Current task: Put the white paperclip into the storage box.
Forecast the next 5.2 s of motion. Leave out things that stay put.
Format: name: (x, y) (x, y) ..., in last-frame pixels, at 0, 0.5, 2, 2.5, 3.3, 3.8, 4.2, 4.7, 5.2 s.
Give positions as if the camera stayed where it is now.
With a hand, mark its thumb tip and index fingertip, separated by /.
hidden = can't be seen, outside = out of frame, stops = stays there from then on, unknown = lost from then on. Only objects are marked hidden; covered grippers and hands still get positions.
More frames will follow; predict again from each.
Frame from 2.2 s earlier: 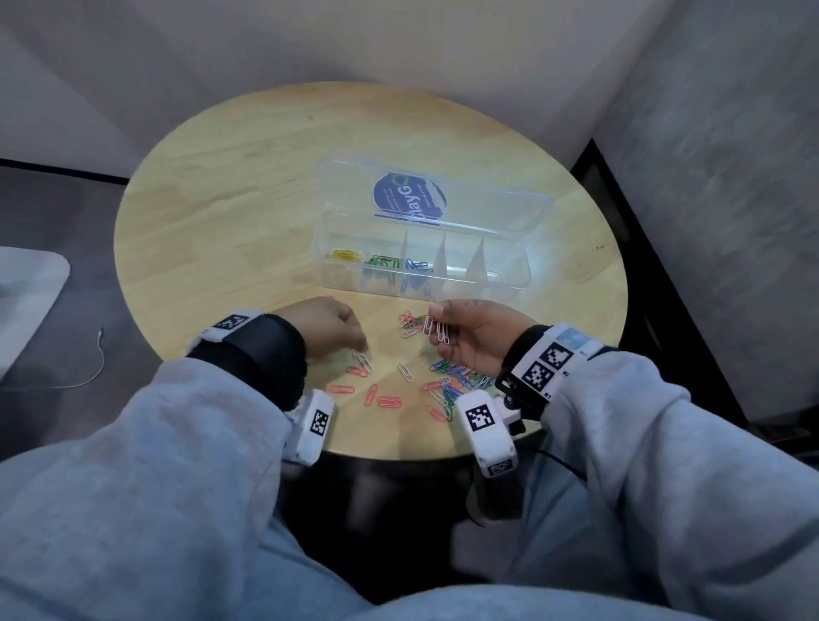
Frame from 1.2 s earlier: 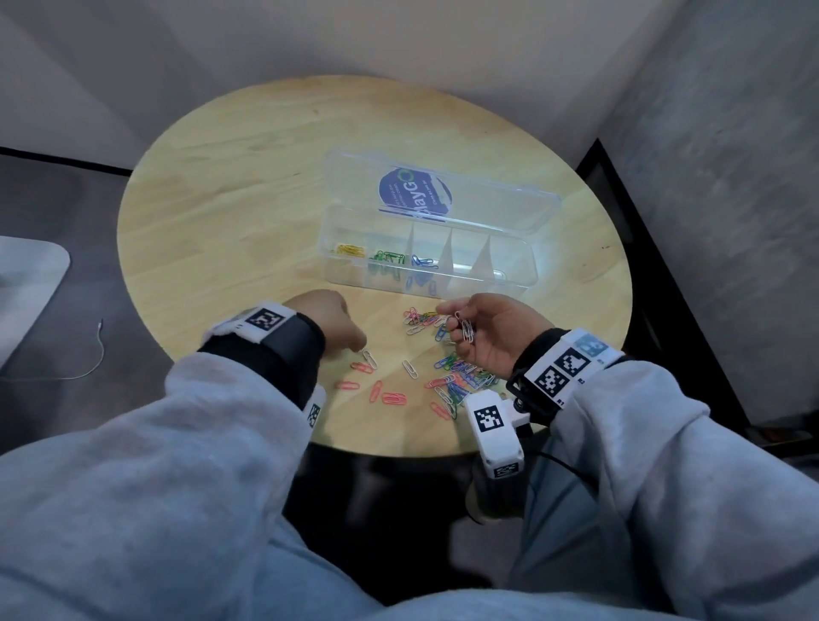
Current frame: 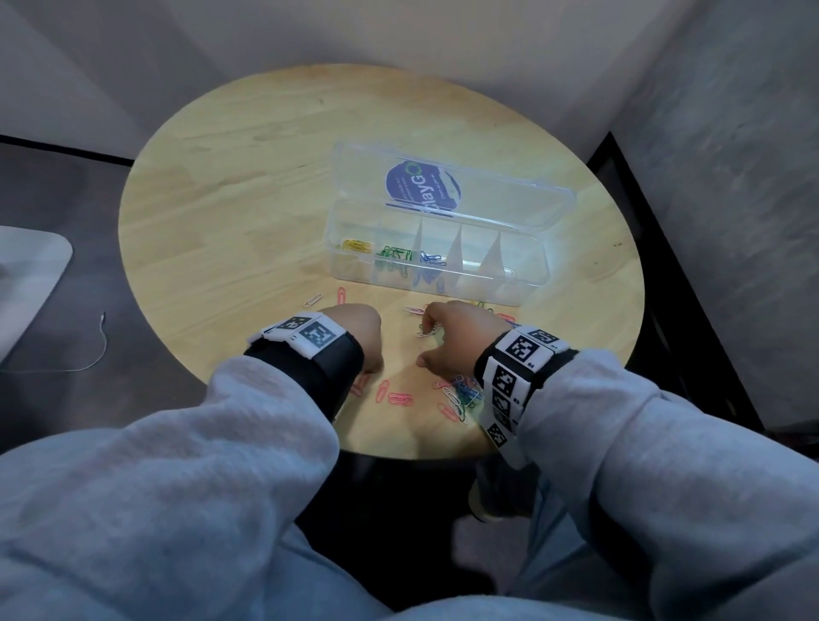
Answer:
bunch of white paperclips: hidden hidden (442, 337) (459, 322) (470, 287) (476, 266) stops
left hand: (371, 362)/(363, 360) (379, 309)/(370, 315) (321, 313)/(304, 307) (344, 304)/(326, 301) (491, 245)/(476, 244) (492, 236)/(509, 236) (440, 296)/(450, 292) (469, 322)/(487, 319) (459, 342)/(459, 338)
right hand: (417, 355)/(425, 328) (422, 353)/(431, 340) (436, 359)/(434, 361) (467, 331)/(455, 324) (521, 237)/(511, 226) (543, 269)/(534, 270) (534, 309)/(531, 312) (518, 333)/(479, 313) (505, 330)/(490, 325)

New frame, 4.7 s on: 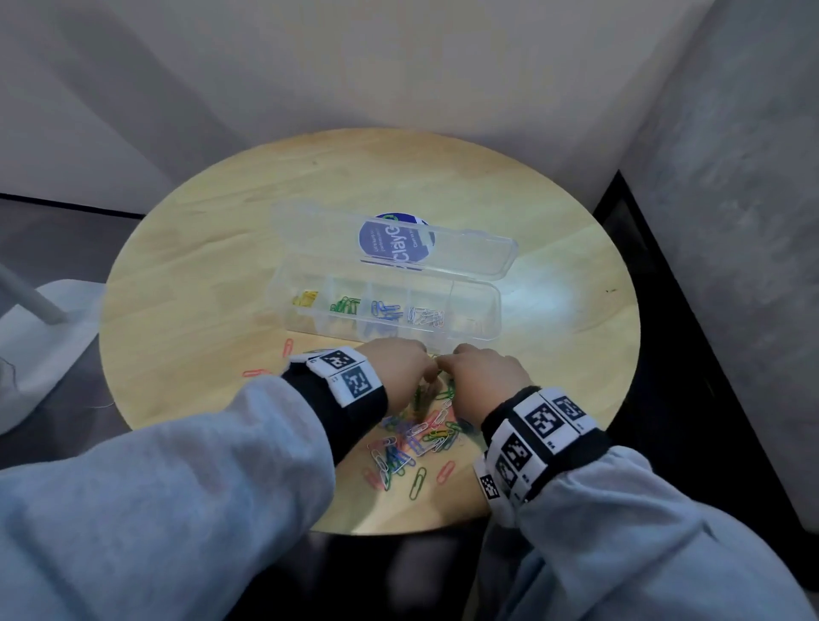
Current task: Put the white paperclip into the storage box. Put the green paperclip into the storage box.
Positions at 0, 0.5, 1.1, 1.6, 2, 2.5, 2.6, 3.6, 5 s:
bunch of green paperclips: hidden hidden (365, 373) (359, 363) hidden hidden hidden (338, 377) hidden
bunch of green paperclips: hidden hidden hidden (443, 371) hidden hidden hidden (496, 352) hidden
left hand: (407, 378)/(436, 374) (401, 399)/(406, 394) (367, 357)/(371, 358) (359, 343)/(369, 350) (359, 373)/(363, 368) (369, 382)/(373, 380) (370, 382)/(369, 383) (348, 359)/(366, 348) (392, 419)/(387, 420)
right hand: (464, 391)/(428, 367) (453, 387)/(440, 381) (442, 389)/(442, 397) (446, 369)/(423, 372) (436, 381)/(442, 385) (452, 384)/(437, 380) (454, 385)/(442, 386) (493, 363)/(480, 357) (458, 421)/(469, 418)

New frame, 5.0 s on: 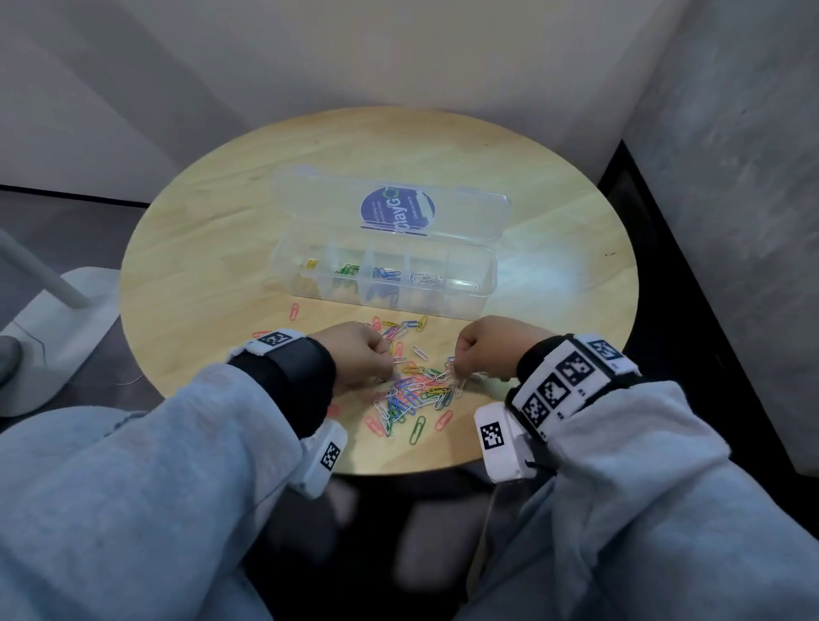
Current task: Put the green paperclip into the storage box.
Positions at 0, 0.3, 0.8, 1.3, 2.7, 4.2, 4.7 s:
bunch of green paperclips: hidden hidden (478, 368) hidden hidden hidden (475, 346)
left hand: (391, 372)/(386, 371) (365, 358)/(366, 358) (390, 395)/(379, 388) (371, 417)/(366, 414) (368, 339)/(369, 353) (392, 407)/(394, 401) (381, 353)/(374, 357)
right hand: (454, 373)/(464, 368) (451, 367)/(451, 360) (442, 352)/(462, 364) (457, 395)/(451, 388) (441, 372)/(446, 371) (447, 369)/(455, 363) (458, 336)/(449, 344)

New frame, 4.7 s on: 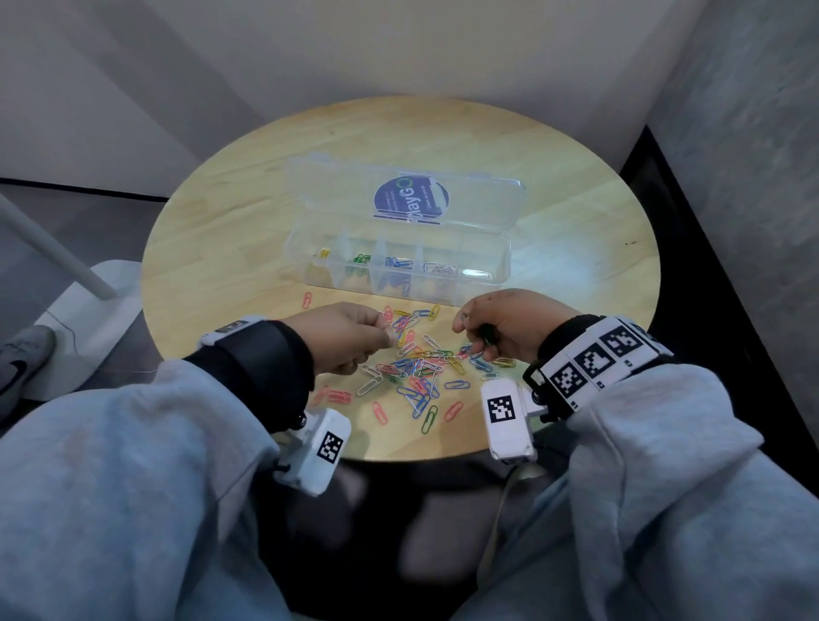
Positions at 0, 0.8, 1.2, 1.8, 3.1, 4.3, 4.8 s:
bunch of green paperclips: (486, 334) hidden hidden hidden hidden (526, 288) (535, 311)
left hand: (392, 340)/(385, 343) (393, 382)/(388, 374) (389, 383)/(387, 375) (388, 379)/(384, 365) (370, 327)/(371, 321) (410, 375)/(410, 376) (383, 332)/(379, 328)
right hand: (470, 324)/(460, 332) (454, 347)/(446, 344) (450, 343)/(449, 349) (453, 351)/(459, 351) (437, 407)/(434, 404) (504, 273)/(501, 266) (513, 300)/(517, 300)

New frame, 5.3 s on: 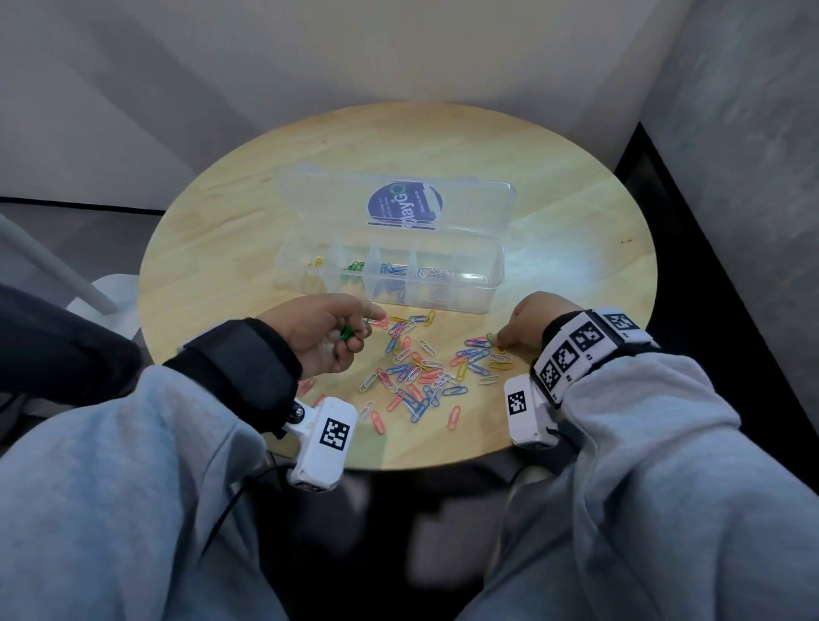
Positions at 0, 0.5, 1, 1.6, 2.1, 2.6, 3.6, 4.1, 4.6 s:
bunch of green paperclips: (347, 333) (327, 321) (343, 330) (376, 322) (383, 301) (365, 294) (331, 279) (310, 251) (356, 266)
bunch of green paperclips: (515, 323) (502, 332) (490, 341) (496, 293) (500, 288) (519, 290) (436, 256) (355, 266) (355, 266)
left hand: (361, 326)/(379, 318) (331, 315)/(342, 307) (350, 321)/(365, 320) (381, 301)/(413, 305) (386, 281)/(416, 280) (437, 329)/(449, 320) (352, 266)/(349, 259) (318, 235)/(327, 228) (338, 242)/(357, 226)
right hand: (491, 342)/(518, 342) (483, 352)/(496, 347) (485, 333)/(494, 336) (493, 277)/(474, 276) (506, 263)/(473, 272) (504, 260)/(507, 272) (449, 263)/(421, 236) (369, 242)/(351, 223) (394, 250)/(372, 231)

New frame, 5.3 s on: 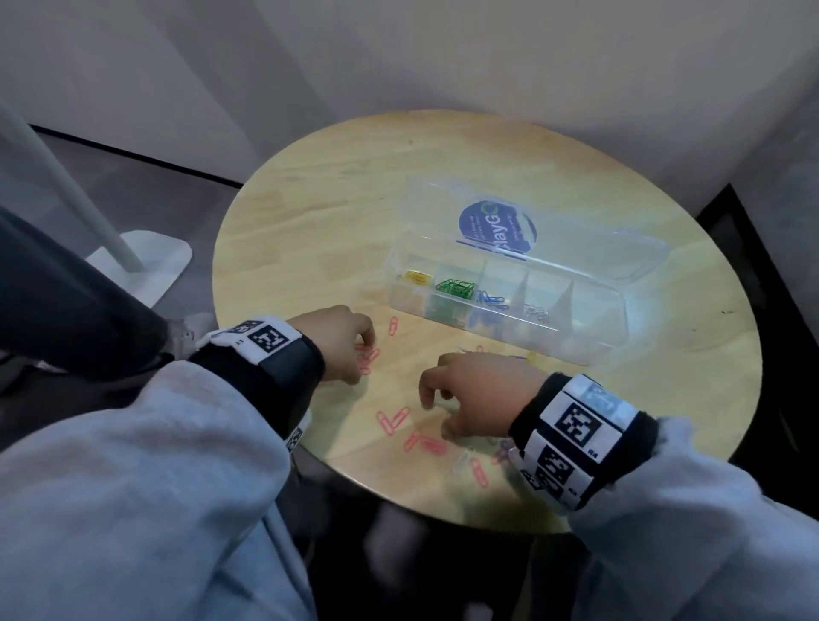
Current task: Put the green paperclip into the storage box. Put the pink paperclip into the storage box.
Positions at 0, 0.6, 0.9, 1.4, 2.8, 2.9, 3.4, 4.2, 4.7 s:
bunch of pink paperclips: (434, 446) hidden hidden hidden hidden hidden (477, 369) hidden hidden
bunch of pink paperclips: (367, 357) (367, 366) (374, 364) (375, 360) (366, 372) (366, 373) (373, 379) (391, 329) hidden
left hand: (356, 374)/(369, 339) (357, 368)/(356, 365) (356, 373)/(361, 371) (363, 368)/(365, 368) (364, 346)/(376, 364) (365, 344)/(370, 356) (374, 387)/(366, 381) (380, 335)/(389, 325) (377, 364)/(377, 356)
right hand: (437, 422)/(420, 399) (428, 445)/(428, 441) (440, 444)/(435, 443) (488, 361)/(475, 364) (429, 425)/(435, 431) (434, 404)/(443, 410) (460, 356)/(447, 351) (464, 373)/(478, 371) (475, 424)/(489, 412)

